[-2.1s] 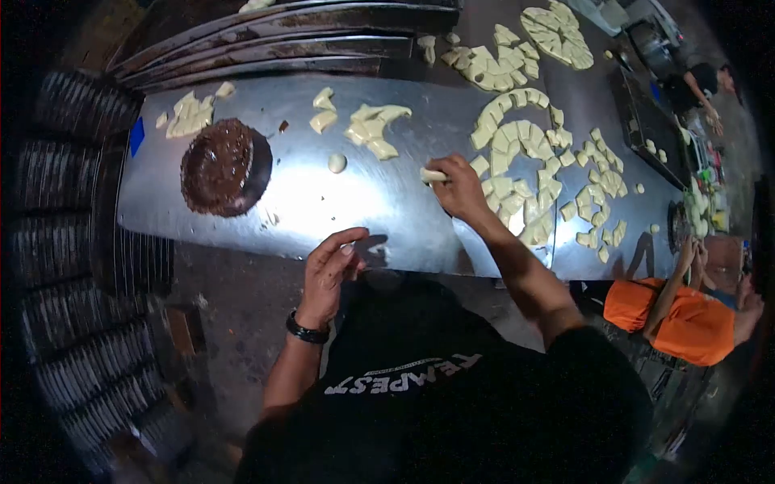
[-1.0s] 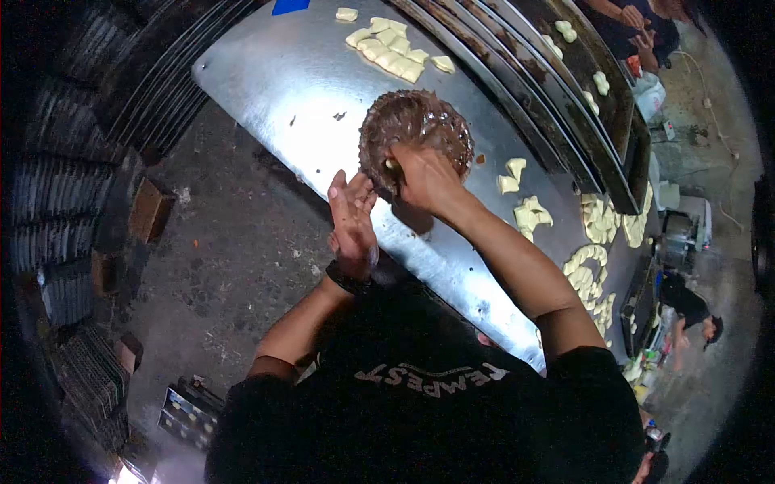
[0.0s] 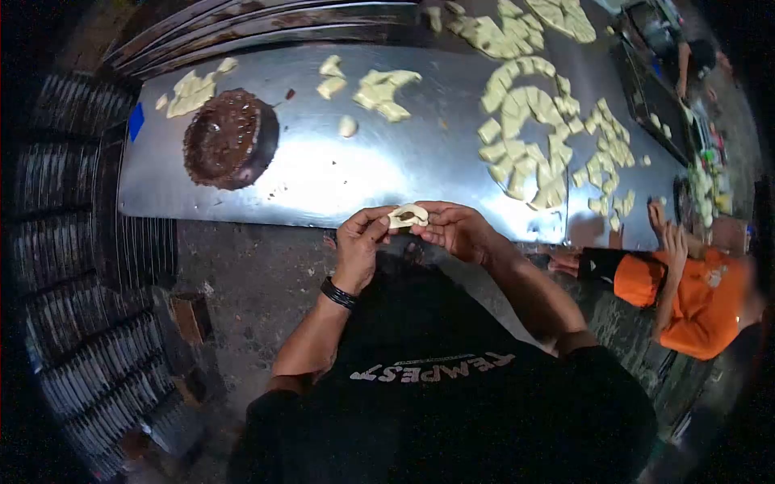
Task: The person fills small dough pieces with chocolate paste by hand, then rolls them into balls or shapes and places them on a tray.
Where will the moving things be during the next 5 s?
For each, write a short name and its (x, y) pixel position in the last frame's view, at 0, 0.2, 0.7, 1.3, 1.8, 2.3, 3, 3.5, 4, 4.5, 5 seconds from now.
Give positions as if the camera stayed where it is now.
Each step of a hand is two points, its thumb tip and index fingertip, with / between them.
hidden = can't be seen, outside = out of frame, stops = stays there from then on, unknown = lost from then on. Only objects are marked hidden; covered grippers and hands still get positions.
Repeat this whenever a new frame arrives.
pale dough piece: (408, 217) (419, 210) (425, 184) (427, 179) (428, 176) (364, 129) stops
pale dough piece: (394, 113) (394, 113) (394, 113) (394, 113) (394, 113) (392, 111) (362, 220) (201, 157) (206, 150) (354, 178) (335, 201)
left hand: (385, 215)/(394, 209) (408, 214)/(417, 209) (379, 200)/(389, 188) (323, 180)/(330, 170) (283, 141)/(317, 140) (293, 109)/(313, 111) (335, 187)/(315, 163) (180, 217)/(192, 199) (166, 198)/(184, 182) (315, 185)/(326, 175) (311, 207)/(318, 192)
right hand: (430, 217)/(411, 203) (433, 210)/(423, 196) (422, 200)/(417, 187) (440, 189)/(435, 182) (412, 165)/(417, 161) (390, 105)/(400, 101) (358, 211)/(344, 178) (199, 163)/(190, 158) (192, 151)/(194, 141) (358, 183)/(339, 157) (336, 195)/(328, 185)

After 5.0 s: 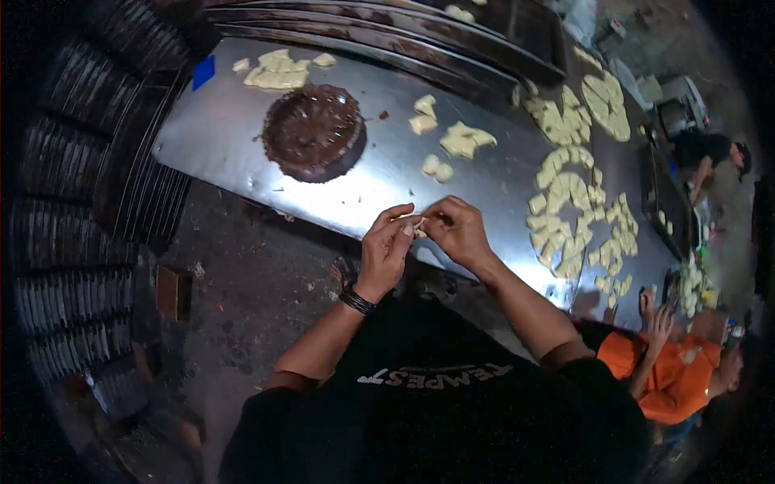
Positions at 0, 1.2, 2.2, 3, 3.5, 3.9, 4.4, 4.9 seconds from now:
pale dough piece: (419, 227) hidden (426, 180) stops
pale dough piece: (464, 148) (464, 148) (463, 144) (452, 256) (278, 147) (297, 124) (452, 230) (423, 237)
left hand: (413, 227)/(418, 215) (357, 260)/(359, 238) (362, 172)/(376, 171) (432, 205)/(417, 188) (247, 185)/(263, 172) (237, 170)/(253, 157) (434, 225)/(438, 219) (410, 239)/(426, 227)
right hand: (429, 223)/(423, 212) (496, 219)/(496, 215) (465, 145)/(474, 147) (457, 248)/(433, 216) (289, 148)/(279, 142) (302, 120)/(297, 114) (462, 234)/(452, 214) (440, 228)/(434, 212)

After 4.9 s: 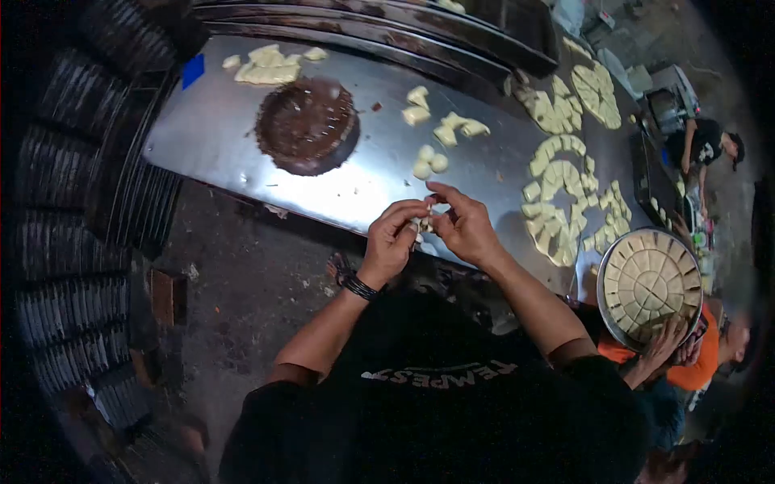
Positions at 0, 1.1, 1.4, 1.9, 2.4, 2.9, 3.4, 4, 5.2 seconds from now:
pale dough piece: (421, 224) (436, 251) (447, 242) (448, 201) (455, 220) (474, 212) (467, 223) hidden (430, 168)
left hand: (408, 226)/(424, 214) (437, 261)/(434, 251) (440, 248)/(441, 238) (417, 180)/(428, 178) (440, 210)/(454, 209) (462, 222)/(463, 213) (413, 223)/(420, 217) (363, 162)/(375, 165) (429, 123)/(427, 131)
right hand: (439, 214)/(432, 199) (456, 253)/(445, 244) (460, 247)/(463, 231) (458, 199)/(453, 189) (473, 218)/(466, 211) (492, 222)/(489, 216) (477, 227)/(479, 223) (501, 216)/(505, 211) (411, 165)/(431, 152)

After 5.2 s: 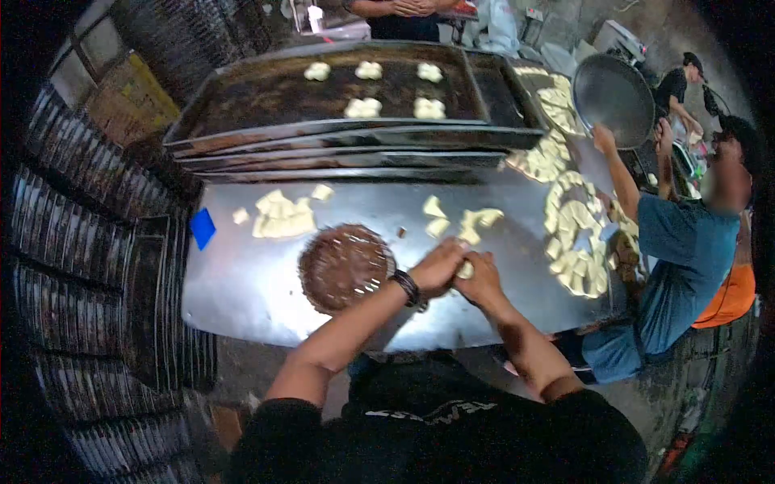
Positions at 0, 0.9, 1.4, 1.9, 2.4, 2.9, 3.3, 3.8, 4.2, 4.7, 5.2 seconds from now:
pale dough piece: (464, 269) (311, 112) stops
pale dough piece: (240, 217) (240, 217) (243, 223) (333, 303) (398, 388) (312, 276) (316, 262) (338, 258) (339, 242) (342, 262) (373, 251)
left hand: (460, 245)/(456, 246) (208, 253)/(219, 248) (245, 223)/(246, 218) (320, 292)/(326, 282) (358, 364)/(355, 343) (266, 315)/(284, 293) (268, 307)/(288, 289) (294, 362)/(301, 345) (320, 394)/(322, 380) (292, 323)/(308, 308) (327, 265)/(350, 247)
right hand: (451, 279)/(463, 260) (277, 109)/(293, 90) (424, 342)/(429, 336) (400, 313)/(396, 282) (390, 393)/(365, 368) (313, 279)/(312, 271) (318, 262)/(313, 255) (348, 256)/(336, 255) (345, 245)/(331, 248) (346, 259)/(333, 255) (390, 247)/(359, 231)

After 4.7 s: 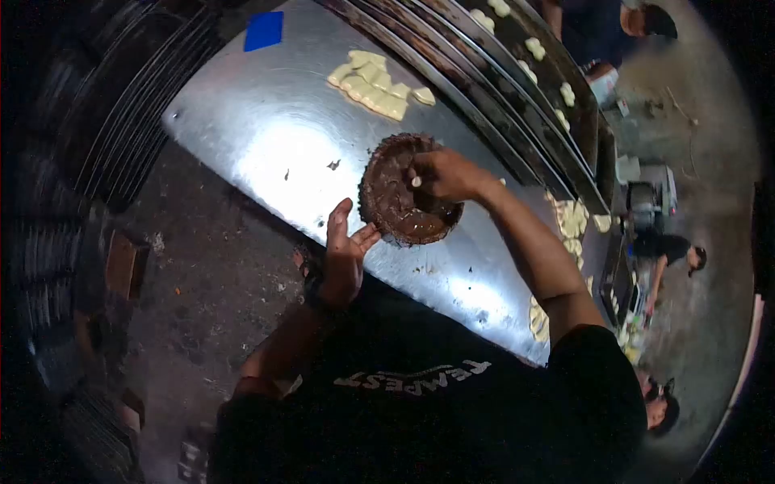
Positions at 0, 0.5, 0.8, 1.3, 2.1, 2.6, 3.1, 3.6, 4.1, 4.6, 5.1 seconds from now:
pale dough piece: (415, 180) (502, 210) (506, 282) (505, 287) (511, 286) (514, 286) (495, 265) stops
pale dough piece: (507, 233) (507, 233) (507, 233) (507, 233) (507, 233) (507, 233) (507, 233) (535, 286) (504, 342) (433, 209) (439, 227)
left hand: (339, 216)/(349, 204) (471, 194)/(483, 189) (506, 284)/(507, 276) (509, 300)/(515, 285) (486, 302)/(486, 290) (470, 319)/(467, 306) (461, 273)/(457, 257) (508, 316)/(506, 303) (509, 308)/(497, 281) (358, 255)/(366, 231) (360, 249)/(366, 225)
right hand: (429, 182)/(416, 168) (532, 224)/(508, 185) (520, 290)/(508, 268) (516, 292)/(516, 284) (496, 305)/(496, 301) (515, 299)/(522, 278) (513, 251)/(520, 244) (537, 289)/(537, 274) (514, 345)/(497, 313) (452, 223)/(439, 218) (451, 225)/(438, 211)

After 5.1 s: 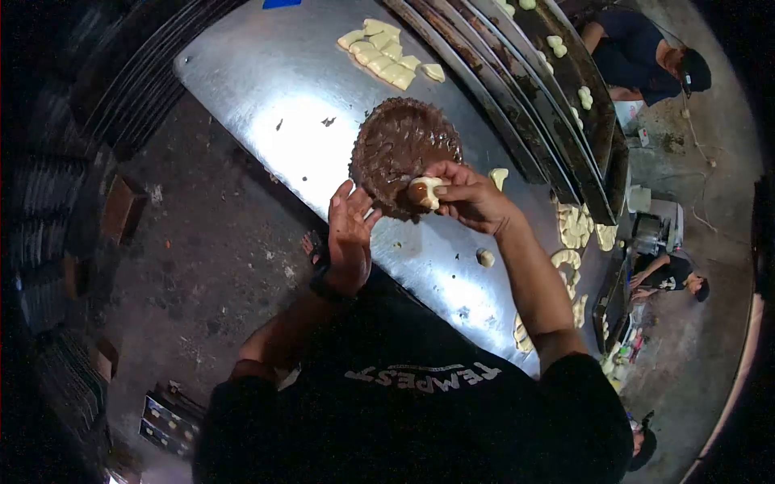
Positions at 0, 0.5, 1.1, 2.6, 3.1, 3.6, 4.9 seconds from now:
pale dough piece: (425, 192) (472, 160) (447, 157) (488, 308) hidden hidden (498, 267)
pale dough piece: (523, 225) (523, 225) (523, 225) (523, 225) (523, 225) (523, 225) (538, 311)
left hand: (334, 199)/(349, 183) (384, 284)/(379, 247) (322, 192)/(340, 176) (484, 319)/(482, 310) (458, 292)/(458, 282) (486, 280)/(481, 262) (522, 252)/(526, 237)
right hand: (438, 192)/(426, 176) (477, 172)/(467, 143) (461, 158)/(448, 136) (485, 324)/(489, 317) (486, 313)/(488, 309) (502, 303)/(507, 297) (543, 319)/(542, 308)

